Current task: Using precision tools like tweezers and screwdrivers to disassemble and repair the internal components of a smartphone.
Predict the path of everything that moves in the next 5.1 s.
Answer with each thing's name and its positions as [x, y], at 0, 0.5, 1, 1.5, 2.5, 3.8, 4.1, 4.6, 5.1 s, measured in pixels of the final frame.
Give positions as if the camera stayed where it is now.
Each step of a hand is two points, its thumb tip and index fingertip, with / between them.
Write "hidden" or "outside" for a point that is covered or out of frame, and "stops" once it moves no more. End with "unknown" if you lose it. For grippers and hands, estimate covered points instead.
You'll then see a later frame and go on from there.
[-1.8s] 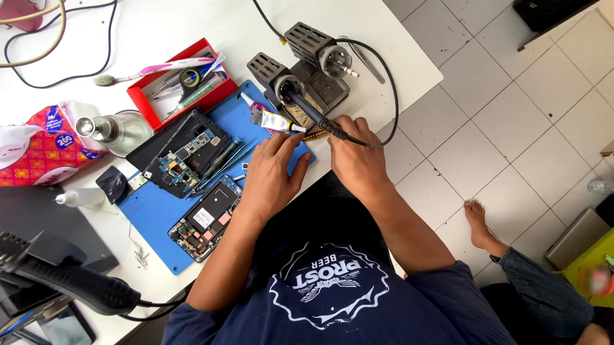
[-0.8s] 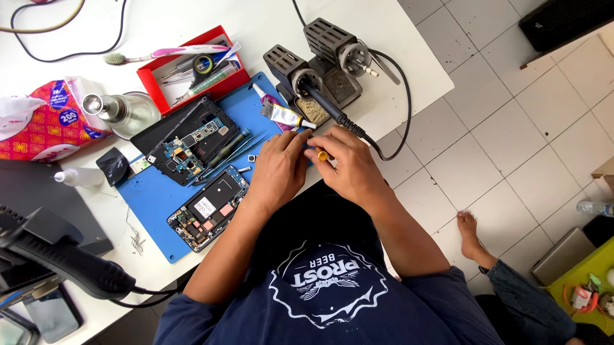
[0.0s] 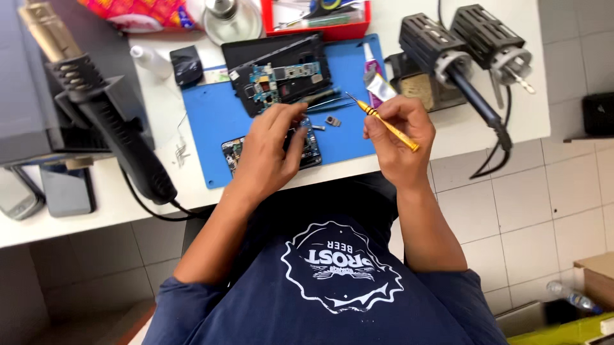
gold precision screwdriver: [386, 124] [315, 117] [316, 109] [330, 107] [319, 94] hidden hidden [294, 103] [288, 105]
left hand: [302, 128]/[310, 103] [295, 172]/[283, 119] [295, 180]/[290, 139] [299, 172]/[290, 128] [297, 171]/[284, 125] stops
right hand: [370, 117]/[385, 117] [313, 118]/[310, 120] [317, 105]/[312, 109] [327, 106]/[324, 102] [318, 108]/[351, 56] [292, 113]/[280, 96] [303, 106]/[298, 88] [297, 111]/[291, 88] [299, 106]/[283, 86]

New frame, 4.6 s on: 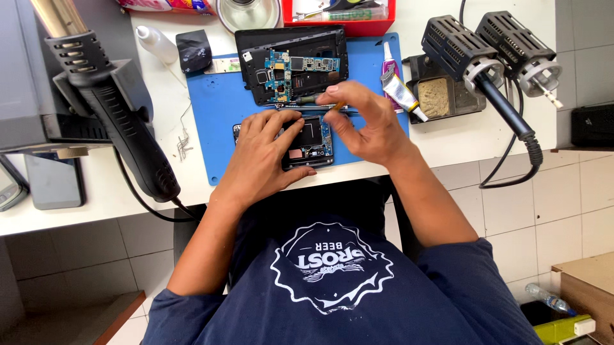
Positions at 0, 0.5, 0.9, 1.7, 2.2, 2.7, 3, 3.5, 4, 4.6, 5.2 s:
left hand: [311, 172]/[303, 125] [311, 174]/[302, 126] [310, 177]/[302, 128] [292, 133]/[301, 120] [305, 129]/[318, 117] [314, 127]/[326, 108] [324, 120]/[330, 117] [332, 121]/[326, 115] [327, 133]/[324, 109] [306, 129]/[308, 122] [307, 129]/[308, 120]
right hand: [324, 113]/[324, 89] [328, 108]/[317, 86] [326, 107]/[323, 82] [329, 108]/[325, 87] [332, 110]/[331, 89] [328, 113]/[325, 91] [330, 115]/[318, 98] [328, 114]/[320, 99] [331, 109]/[323, 90] [329, 109]/[326, 81] [322, 110]/[332, 69]

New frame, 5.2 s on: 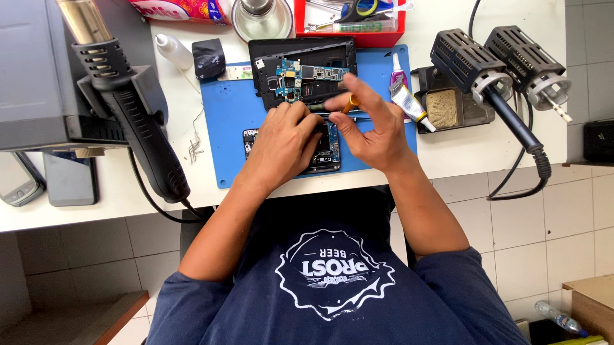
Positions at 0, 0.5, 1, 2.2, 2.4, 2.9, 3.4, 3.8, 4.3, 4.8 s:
opened smartphone chassis: [292, 150] [291, 151] [291, 151] [291, 152] [291, 152] [292, 152] [294, 152] [284, 139] [280, 127] [281, 122]
gold precision screwdriver: [349, 104] [352, 108] [359, 105] [341, 105] [333, 104] [317, 108] [327, 99] [324, 111] [319, 126] [315, 140]
left hand: [317, 134]/[318, 124] [319, 132]/[319, 124] [323, 129]/[321, 128] [261, 121]/[266, 116] [261, 121]/[264, 117] [299, 170]/[267, 107] [297, 182]/[288, 126] [287, 174]/[257, 117] [289, 160]/[254, 107] [292, 155]/[250, 105]
right hand: [332, 115]/[343, 75] [342, 112]/[351, 78] [355, 104]/[379, 66] [337, 111]/[363, 72] [334, 108]/[357, 71] [325, 114]/[324, 103] [332, 100]/[333, 92] [328, 121]/[324, 112] [314, 137]/[324, 138] [336, 110]/[327, 101]

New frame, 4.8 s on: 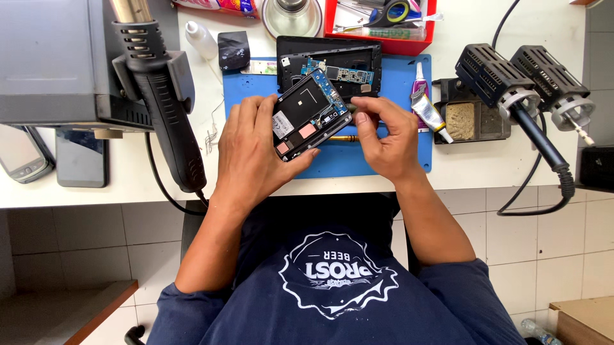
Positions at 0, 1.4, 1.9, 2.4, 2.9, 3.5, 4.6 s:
opened smartphone chassis: [303, 119] [283, 120] [278, 126] [280, 128] [282, 121] [305, 139] [308, 140]
green patterned tweezers: [336, 116] [336, 116] [336, 116] [354, 121] [389, 65] [377, 104] [368, 111]
left hand: [310, 153]/[275, 99] [268, 101]/[277, 89] [260, 106]/[286, 98] [260, 107]/[292, 103] [248, 94]/[290, 81] [256, 89]/[305, 68] [264, 93]/[311, 70]
right hand: [359, 112]/[351, 102] [370, 92]/[362, 84] [374, 123]/[371, 119] [372, 122]/[369, 117] [376, 92]/[390, 56] [348, 103]/[353, 101] [339, 109]/[341, 105]

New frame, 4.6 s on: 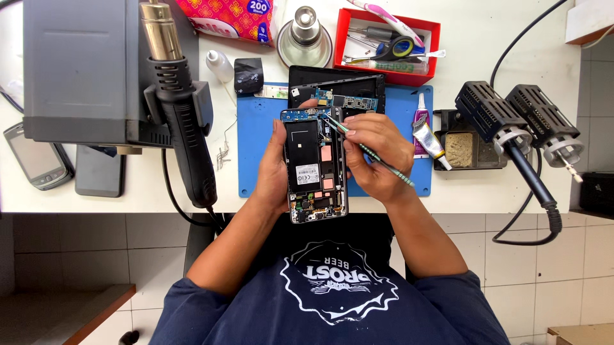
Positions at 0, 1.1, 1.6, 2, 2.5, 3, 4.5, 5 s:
green patterned tweezers: [370, 151] [350, 166] [351, 166] [366, 161] [370, 158] [358, 141] [365, 151] [376, 145]
left hand: [276, 122]/[320, 101] [272, 124]/[310, 101] [272, 125]/[313, 101] [274, 133]/[316, 105] [280, 131]/[319, 104] [289, 127]/[326, 99] [294, 130]/[332, 102] [289, 126]/[328, 101]
right hand: [345, 139]/[347, 136] [334, 157]/[328, 156] [336, 159]/[332, 158] [350, 155]/[353, 147] [354, 169]/[354, 135] [325, 143]/[333, 139] [337, 146]/[341, 149] [347, 135]/[351, 139]

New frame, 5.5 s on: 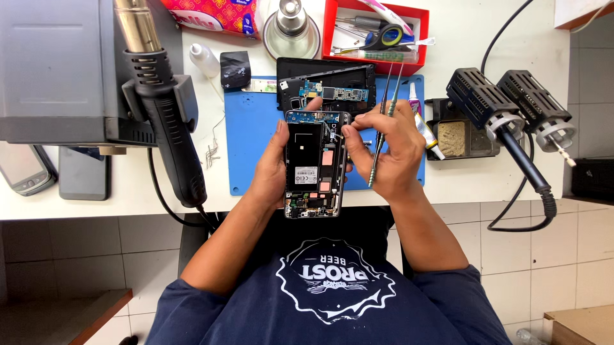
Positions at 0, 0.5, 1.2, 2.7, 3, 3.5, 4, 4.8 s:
opened smartphone chassis: [316, 164] [313, 164] [313, 164] [314, 142] [309, 136] [316, 131] [322, 128] [320, 124]
green patterned tweezers: [383, 125] [391, 132] [396, 137] [385, 139] [377, 152] [343, 157] [334, 179] [335, 174]
left hand: [282, 122]/[323, 99] [280, 115]/[323, 96] [282, 121]/[326, 102] [259, 112]/[296, 86] [256, 119]/[289, 77] [276, 124]/[293, 77] [268, 107]/[288, 87] [270, 103]/[293, 80]
right hand: [348, 124]/[358, 122] [381, 128]/[382, 96] [376, 133]/[366, 107] [363, 127]/[361, 118] [354, 142]/[352, 132] [321, 151]/[322, 137] [308, 173]/[303, 163] [299, 167]/[298, 161]

